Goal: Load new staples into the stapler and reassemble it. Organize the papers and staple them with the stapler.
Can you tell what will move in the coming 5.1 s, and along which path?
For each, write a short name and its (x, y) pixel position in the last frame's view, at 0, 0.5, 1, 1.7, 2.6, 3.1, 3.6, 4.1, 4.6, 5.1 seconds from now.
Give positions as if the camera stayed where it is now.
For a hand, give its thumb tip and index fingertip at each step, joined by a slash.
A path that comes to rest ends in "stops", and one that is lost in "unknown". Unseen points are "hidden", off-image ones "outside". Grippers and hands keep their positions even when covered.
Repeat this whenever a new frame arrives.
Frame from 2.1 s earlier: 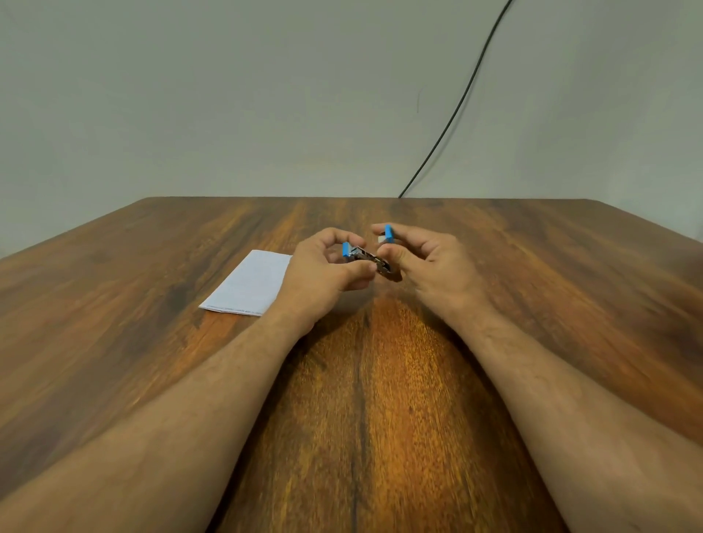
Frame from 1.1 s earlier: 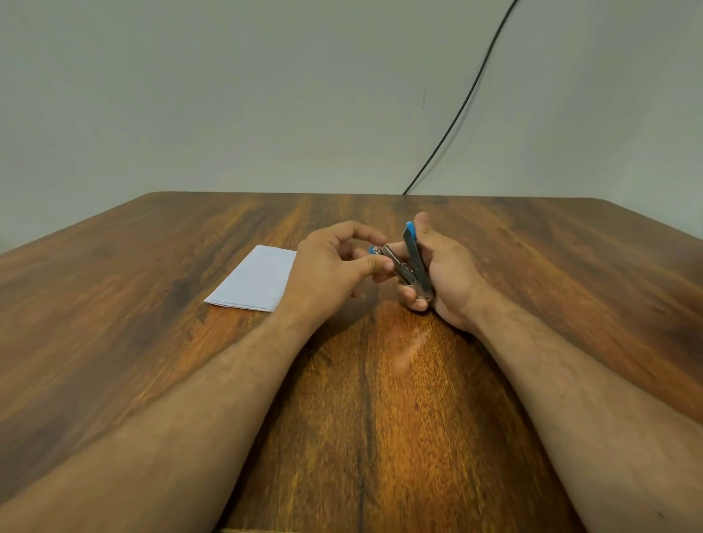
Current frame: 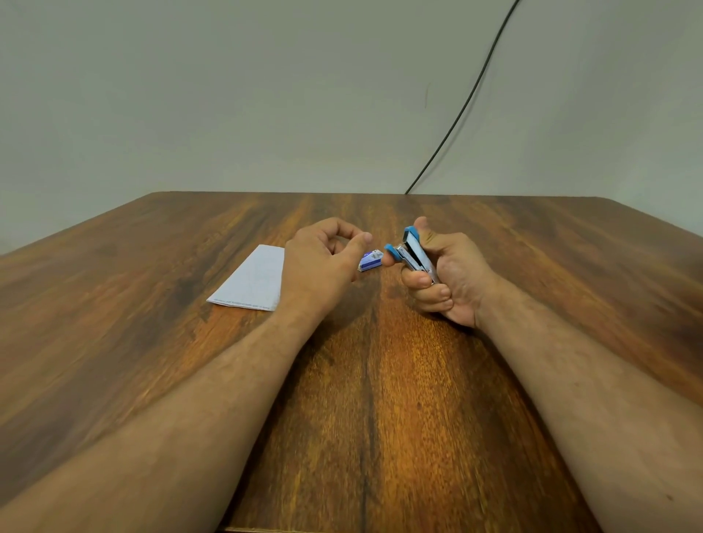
blue and silver stapler: (414, 255) (412, 255) (395, 265) (387, 279) (378, 285) stops
folded white papers: (256, 278) (256, 278) (256, 278) (262, 259) (326, 233) (370, 238) (377, 242) (382, 251) (387, 251) (386, 234)
left hand: (367, 228)/(364, 240) (369, 231)/(364, 243) (336, 263)/(338, 243) (325, 278)/(291, 261) (358, 244)/(289, 200) (407, 267)/(342, 184) (352, 229)/(356, 228) (364, 228)/(363, 229) (371, 246)/(372, 240) (360, 242)/(369, 232)
right hand: (417, 222)/(383, 262) (411, 217)/(379, 261) (402, 268)/(382, 253) (374, 268)/(360, 252) (379, 242)/(369, 235) (389, 239)/(384, 272) (410, 229)/(395, 252) (391, 248)/(386, 245) (391, 243)/(389, 234) (398, 242)/(394, 223)

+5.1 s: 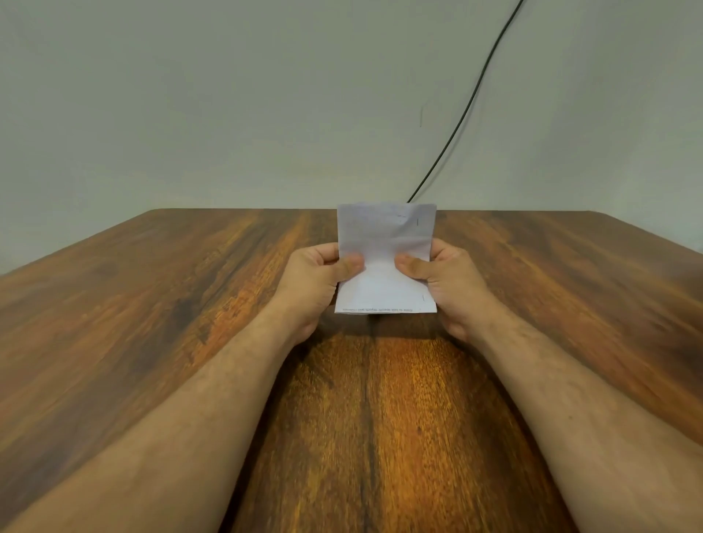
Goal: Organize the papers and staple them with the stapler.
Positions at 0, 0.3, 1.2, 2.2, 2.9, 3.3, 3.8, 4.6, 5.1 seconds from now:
folded white papers: (384, 260) (387, 266) (384, 288) (381, 278) (377, 274) (376, 271) (368, 281) (373, 288) (371, 287)
left hand: (359, 262)/(368, 252) (362, 261)/(367, 251) (355, 278)/(368, 271) (354, 260)/(365, 258) (348, 254)/(355, 261) (347, 251)/(355, 261) (346, 260)/(353, 263) (348, 258)/(358, 267) (347, 254)/(354, 267)
right hand: (397, 261)/(392, 243) (398, 261)/(389, 252) (421, 249)/(393, 272) (393, 266)/(390, 260) (387, 270)/(387, 259) (386, 277)/(386, 263) (380, 267)/(378, 267) (393, 260)/(382, 271) (388, 265)/(381, 268)

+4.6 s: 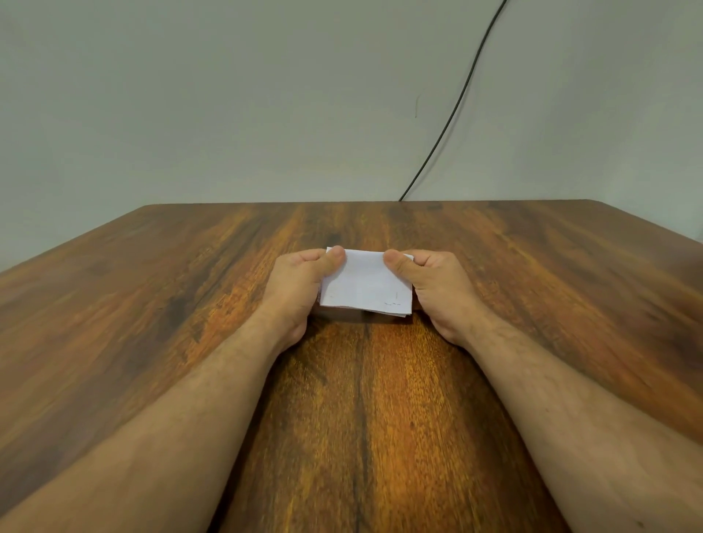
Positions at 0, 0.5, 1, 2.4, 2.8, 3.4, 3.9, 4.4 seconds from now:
folded white papers: (367, 282) (365, 281) (367, 295) (373, 308) (372, 302) (365, 275) (369, 258) (353, 244)
left hand: (341, 252)/(351, 262) (340, 248)/(347, 261) (356, 262)/(354, 265) (365, 281)/(355, 289) (356, 274)/(347, 285) (335, 241)/(339, 266) (343, 254)/(343, 245) (328, 260)/(334, 242)
right hand: (386, 254)/(375, 265) (382, 259)/(375, 262) (379, 268)/(376, 273) (371, 276)/(368, 284) (378, 269)/(377, 278) (379, 269)/(375, 275) (388, 263)/(382, 267) (413, 258)/(395, 249)

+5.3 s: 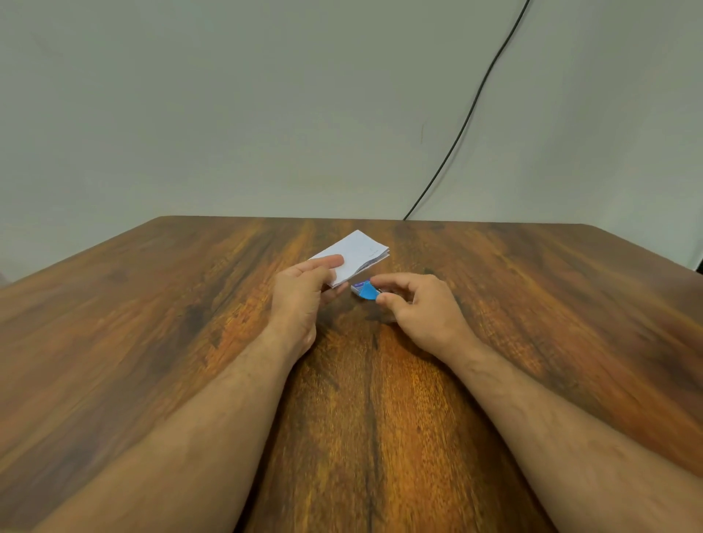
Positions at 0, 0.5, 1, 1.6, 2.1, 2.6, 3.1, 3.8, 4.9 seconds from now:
blue and silver stapler: (375, 293) (363, 297) (372, 295) (377, 292) (378, 298) (382, 302) (379, 302) (376, 304) (389, 299)
folded white papers: (350, 256) (350, 254) (355, 252) (358, 253) (369, 256) (374, 255) (374, 253) (374, 254) (348, 257)
left hand: (335, 276)/(345, 260) (335, 279)/(344, 261) (345, 284)/(352, 261) (345, 289)/(357, 261) (352, 293)/(364, 263) (355, 296)/(366, 265) (355, 295)/(367, 264) (352, 299)/(369, 262) (354, 276)/(354, 266)
right hand: (380, 292)/(372, 275) (366, 277)/(367, 274) (371, 274)/(377, 273) (367, 273)/(375, 270) (364, 266)/(359, 288) (362, 268)/(357, 289) (363, 262)/(357, 288) (358, 269)/(358, 295) (377, 261)/(362, 290)

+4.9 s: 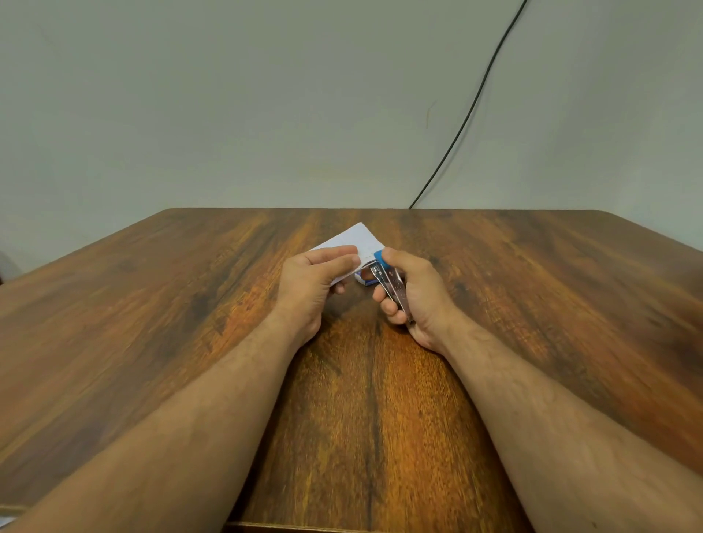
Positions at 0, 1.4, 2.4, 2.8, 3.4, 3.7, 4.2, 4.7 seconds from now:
folded white papers: (351, 244) (359, 243) (351, 251) (354, 256) (348, 248) (338, 252) (347, 252) (351, 254)
left hand: (357, 263)/(357, 254) (357, 293)/(375, 249) (364, 260)/(364, 259) (358, 265)/(307, 231) (348, 265)/(363, 251) (360, 273)/(350, 244) (364, 285)/(356, 238) (353, 283)/(361, 238)
right hand: (381, 248)/(365, 277) (367, 257)/(367, 276) (376, 255)/(377, 261) (371, 272)/(378, 260) (372, 258)/(370, 264) (378, 258)/(370, 274) (362, 261)/(363, 284) (362, 264)/(363, 287)

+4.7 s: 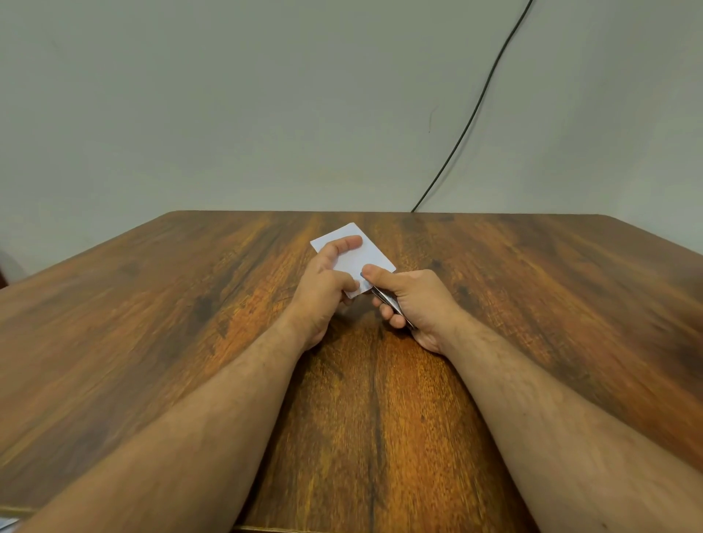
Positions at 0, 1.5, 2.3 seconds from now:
folded white papers: (354, 258) (240, 309) hidden
left hand: (356, 287)/(364, 242) (294, 301)/(293, 300) (333, 268)/(323, 260)
right hand: (364, 268)/(365, 291) (364, 287)/(367, 274) (381, 288)/(389, 274)

